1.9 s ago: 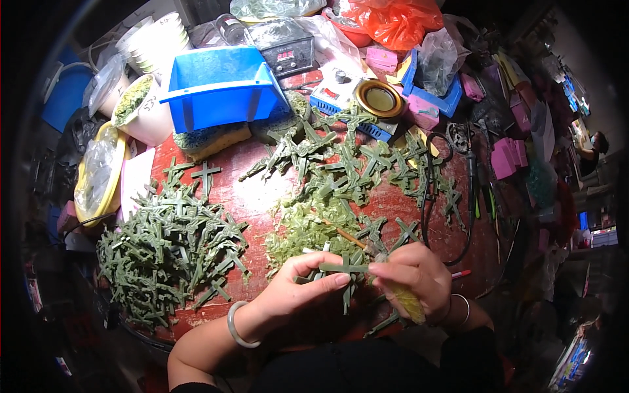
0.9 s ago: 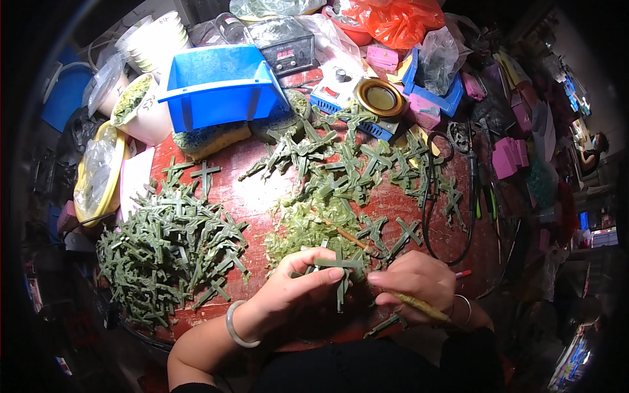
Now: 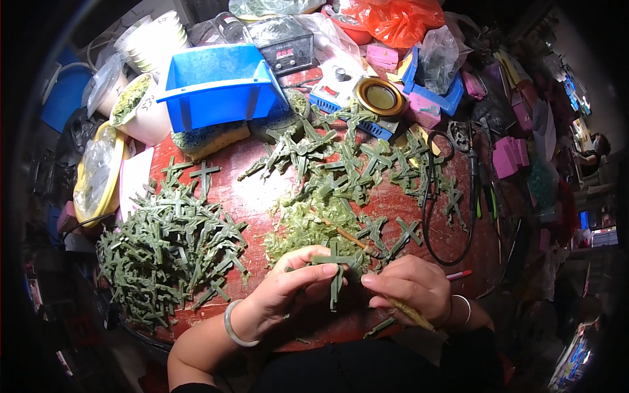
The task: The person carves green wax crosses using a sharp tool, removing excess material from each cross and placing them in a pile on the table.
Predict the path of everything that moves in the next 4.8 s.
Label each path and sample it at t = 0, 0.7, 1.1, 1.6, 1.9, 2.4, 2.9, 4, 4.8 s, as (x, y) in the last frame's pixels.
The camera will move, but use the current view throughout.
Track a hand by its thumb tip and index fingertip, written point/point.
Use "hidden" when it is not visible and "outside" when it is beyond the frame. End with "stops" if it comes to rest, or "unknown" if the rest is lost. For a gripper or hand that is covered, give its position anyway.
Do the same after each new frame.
green wax cross: (336, 267) (336, 267) (336, 267) (343, 273) stops
carving tool with yellow wrapped handle: (403, 309) (402, 314) (402, 314) (395, 299) (400, 297) (400, 296) (399, 313) (407, 303) (409, 301)
left hand: (331, 268)/(336, 265) (330, 269)/(336, 267) (330, 269)/(336, 266) (340, 279)/(344, 274) (345, 285)/(347, 276) (343, 290)/(357, 266) (345, 287)/(354, 265) (347, 289)/(353, 267) (346, 287)/(354, 257)
right hand: (370, 301)/(367, 279) (368, 309)/(365, 288) (368, 306)/(364, 288) (368, 286)/(366, 269) (374, 279)/(373, 267) (372, 280)/(371, 266) (371, 318)/(366, 288) (376, 306)/(376, 281) (374, 302)/(378, 275)

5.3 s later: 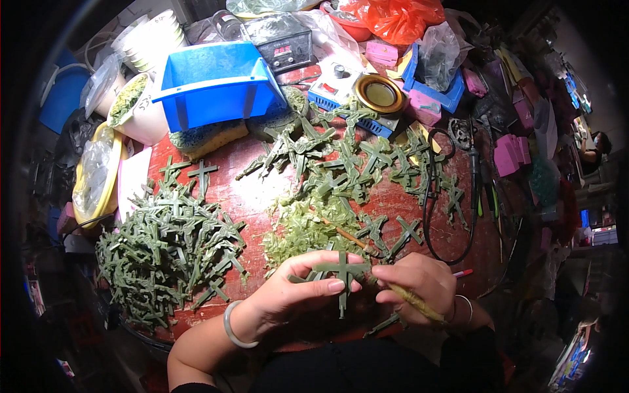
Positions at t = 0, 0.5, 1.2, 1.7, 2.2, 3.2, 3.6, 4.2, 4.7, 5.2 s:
carving tool with yellow wrapped handle: (411, 299) (411, 285) (410, 284) (425, 290) (403, 294) (398, 322) (410, 300) (421, 292) (407, 300) (410, 303)
right hand: (373, 301)/(376, 274) (377, 275)/(379, 258) (378, 273)/(376, 266) (386, 282)/(383, 261) (369, 293)/(369, 268) (367, 326)/(355, 314) (375, 309)/(370, 286) (380, 279)/(376, 268) (368, 290)/(364, 277) (383, 275)/(375, 270)

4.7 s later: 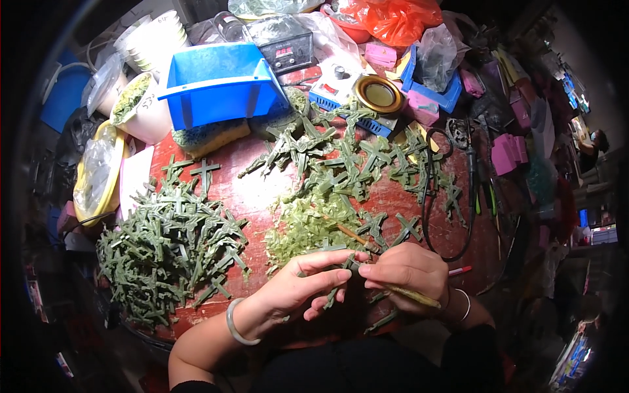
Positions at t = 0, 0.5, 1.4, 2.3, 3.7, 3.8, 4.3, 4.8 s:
carving tool with yellow wrapped handle: (408, 294) (411, 297) (412, 296) (411, 296) (422, 271) (419, 270) (418, 290) (422, 283)
right hand: (369, 285)/(366, 272) (384, 270)/(376, 264) (373, 286)/(370, 273) (372, 282)/(373, 269) (388, 274)/(394, 249) (388, 269)/(396, 243) (378, 284)/(381, 263) (387, 278)/(386, 261)

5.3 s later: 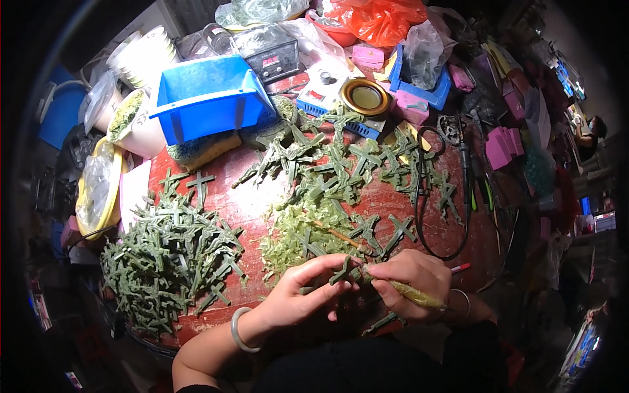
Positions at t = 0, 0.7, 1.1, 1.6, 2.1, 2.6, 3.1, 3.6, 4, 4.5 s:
carving tool with yellow wrapped handle: (411, 293) (409, 252) (422, 267) (418, 282) (436, 265) (404, 290) (423, 274) (413, 289) (413, 300) (417, 279)
left hand: (343, 286)/(355, 260) (342, 293)/(363, 271) (341, 288)/(361, 266) (342, 292)/(359, 268) (340, 282)/(353, 263) (338, 283)/(353, 265) (338, 280)/(352, 260) (342, 285)/(355, 263) (340, 288)/(352, 265) (337, 286)/(356, 269)
right hand: (377, 281)/(375, 268) (391, 261)/(372, 255) (391, 272)/(379, 259) (378, 289)/(370, 272) (394, 289)/(385, 269) (371, 286)/(365, 272) (389, 284)/(383, 268) (374, 289)/(371, 270) (373, 294)/(370, 279) (381, 276)/(373, 259)

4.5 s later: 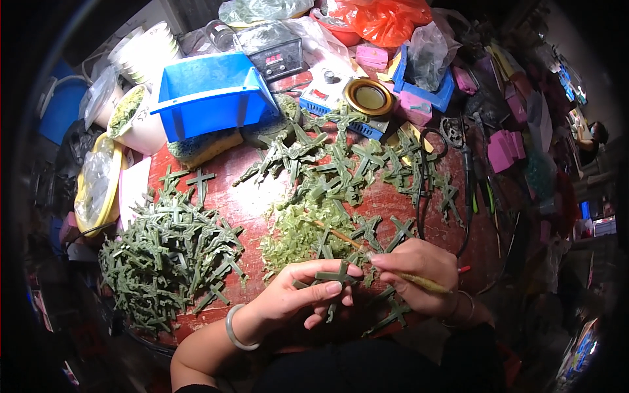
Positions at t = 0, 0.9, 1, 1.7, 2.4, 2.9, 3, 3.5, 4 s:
carving tool with yellow wrapped handle: (418, 281) (412, 291) (413, 293) (413, 291) (414, 293) (409, 297) (407, 300) (402, 302) (405, 286)
right hand: (382, 278)/(375, 261) (377, 292)/(373, 272) (377, 294)/(373, 274) (377, 294)/(373, 273) (379, 296)/(376, 276) (373, 304)/(370, 283) (372, 306)/(366, 286) (371, 312)/(362, 291) (379, 297)/(369, 282)

